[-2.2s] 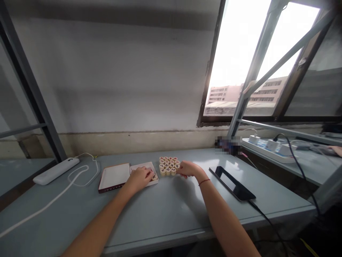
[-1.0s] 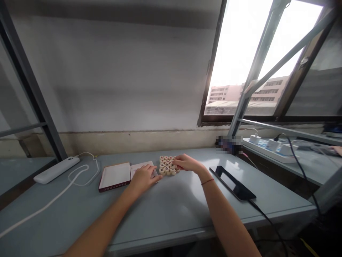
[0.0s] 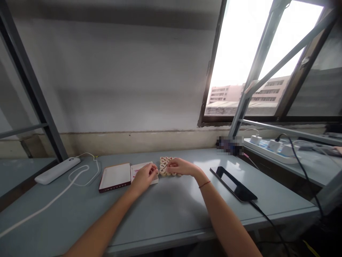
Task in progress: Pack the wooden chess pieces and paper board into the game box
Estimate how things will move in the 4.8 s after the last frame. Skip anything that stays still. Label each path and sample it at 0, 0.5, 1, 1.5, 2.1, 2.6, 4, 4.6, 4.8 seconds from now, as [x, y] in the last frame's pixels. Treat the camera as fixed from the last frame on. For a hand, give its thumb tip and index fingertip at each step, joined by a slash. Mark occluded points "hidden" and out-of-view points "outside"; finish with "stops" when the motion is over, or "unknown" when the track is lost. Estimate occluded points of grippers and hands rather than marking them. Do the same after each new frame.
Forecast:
folded paper board with red lines: [139, 172] [139, 172] [139, 172] [139, 172] [146, 175] [142, 174] [177, 186] stops
left hand: [158, 171]/[157, 172] [161, 172]/[160, 168] [165, 174]/[159, 176] [168, 172]/[161, 173] [145, 187]/[146, 184] [135, 187]/[135, 184] [149, 190]/[143, 195] stops
right hand: [167, 171]/[170, 173] [183, 169]/[188, 171] [180, 177]/[188, 176] [183, 177]/[188, 175] [156, 169]/[155, 170] [149, 166]/[149, 166] [143, 208]/[149, 210] [145, 203]/[150, 206] [145, 203]/[151, 206]

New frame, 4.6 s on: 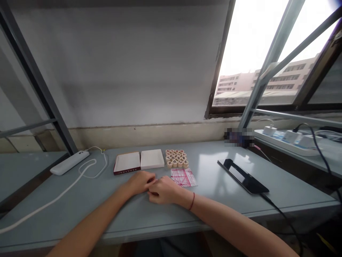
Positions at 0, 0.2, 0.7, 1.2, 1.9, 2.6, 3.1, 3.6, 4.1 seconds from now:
white game box tray: [152, 159] [152, 159] [152, 159] [152, 159] [152, 159] [152, 159] [152, 159] [150, 171] [153, 171]
folded paper board with red lines: [183, 178] [183, 178] [183, 178] [183, 178] [183, 178] [183, 181] [183, 183] [158, 166] [154, 169]
left hand: [155, 182]/[149, 186] [155, 181]/[149, 185] [154, 182]/[148, 186] [154, 182]/[148, 186] [155, 181]/[148, 185] [155, 180]/[148, 185] [152, 170]/[152, 170] [148, 177]/[149, 178] [145, 159]/[147, 160]
right hand: [151, 193]/[157, 196] [152, 193]/[157, 196] [152, 192]/[157, 195] [152, 192]/[157, 195] [192, 153]/[197, 160] [189, 175]/[186, 176] [188, 176]/[187, 178] [165, 160]/[164, 162] [161, 164]/[158, 163]

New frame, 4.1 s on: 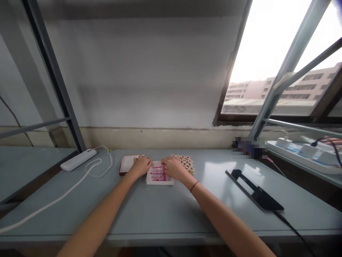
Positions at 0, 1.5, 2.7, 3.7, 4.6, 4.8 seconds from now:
white game box tray: [160, 175] [164, 187] stops
folded paper board with red lines: [160, 173] [163, 187] stops
round wooden chess piece: hidden [156, 158] [151, 173] hidden hidden hidden
left hand: [151, 161]/[153, 162] [158, 163]/[159, 155] [147, 173]/[147, 179] [153, 176]/[154, 174] [155, 175]/[154, 173] [156, 174]/[154, 172]
right hand: [167, 168]/[163, 166] [158, 157]/[157, 157] [159, 177]/[157, 175] unknown

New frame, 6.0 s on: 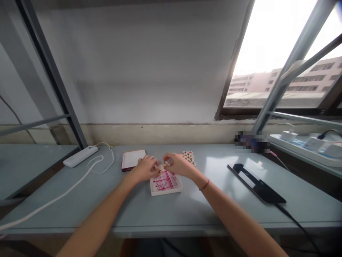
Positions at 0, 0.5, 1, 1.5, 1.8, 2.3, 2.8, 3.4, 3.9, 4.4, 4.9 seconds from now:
round wooden chess piece: [166, 163] [160, 169] hidden hidden hidden hidden hidden hidden hidden hidden hidden
round wooden chess piece: hidden hidden [183, 150] [179, 145] [164, 157] [170, 158] [168, 168] hidden hidden hidden hidden
round wooden chess piece: hidden hidden hidden hidden hidden hidden hidden [189, 153] [186, 146] [175, 156] [171, 169]
left hand: [159, 171]/[158, 167] [155, 173]/[156, 171] [162, 171]/[161, 169] [164, 169]/[161, 157] [166, 163]/[167, 153] [167, 173]/[165, 170] [162, 176]/[164, 169] [166, 174]/[165, 170] [170, 171]/[168, 159] [168, 170]/[169, 165] [167, 175]/[164, 167]
right hand: [166, 168]/[164, 163] [164, 172]/[161, 169] [184, 152]/[184, 151] [177, 149]/[178, 144] [162, 160]/[162, 157] [172, 162]/[169, 157] [169, 172]/[168, 169] [189, 152]/[193, 154] [185, 148]/[186, 149] [173, 158]/[175, 157] [174, 173]/[172, 168]

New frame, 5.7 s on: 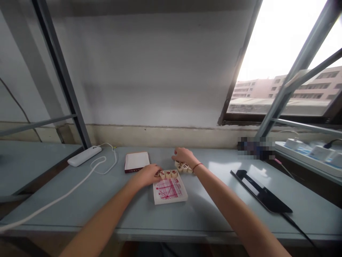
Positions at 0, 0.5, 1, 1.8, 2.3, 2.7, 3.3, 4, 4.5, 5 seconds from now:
round wooden chess piece: [174, 158] [169, 153] [175, 158] [161, 177] hidden hidden hidden hidden hidden hidden
round wooden chess piece: hidden hidden hidden hidden hidden [182, 159] [181, 158] [174, 161] [163, 174] hidden
left hand: [160, 177]/[163, 174] [165, 164]/[163, 154] [162, 179]/[163, 177] [153, 175]/[158, 171] [160, 184]/[164, 169] [159, 182]/[163, 171] [163, 178]/[161, 167] [166, 177]/[166, 175] [157, 176]/[158, 175] [161, 180]/[167, 170]
right hand: [176, 158]/[176, 156] [168, 155]/[167, 153] [173, 157]/[173, 157] [165, 183]/[163, 180] [170, 167]/[169, 168] [183, 159]/[183, 160] [183, 158]/[183, 159] [172, 163]/[172, 162] [168, 179]/[165, 176] [173, 164]/[173, 163]

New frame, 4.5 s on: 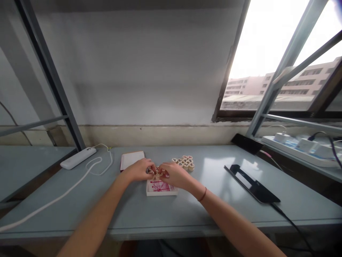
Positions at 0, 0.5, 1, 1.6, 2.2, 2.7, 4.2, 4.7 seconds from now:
round wooden chess piece: hidden hidden [182, 158] [168, 154] [173, 159] [169, 168] hidden hidden
round wooden chess piece: hidden hidden hidden hidden hidden hidden [181, 153] [173, 157]
left hand: [152, 175]/[154, 174] [157, 179]/[163, 168] [159, 178]/[164, 166] [166, 166]/[167, 151] [169, 176]/[170, 176] [165, 179]/[162, 173] [167, 176]/[168, 162] [168, 174]/[167, 172]
right hand: [164, 177]/[160, 175] [168, 162]/[168, 162] [183, 159]/[182, 158] [167, 157]/[168, 154] [171, 160]/[172, 159] [170, 171]/[167, 168] [181, 157]/[180, 154] [171, 159]/[171, 158]

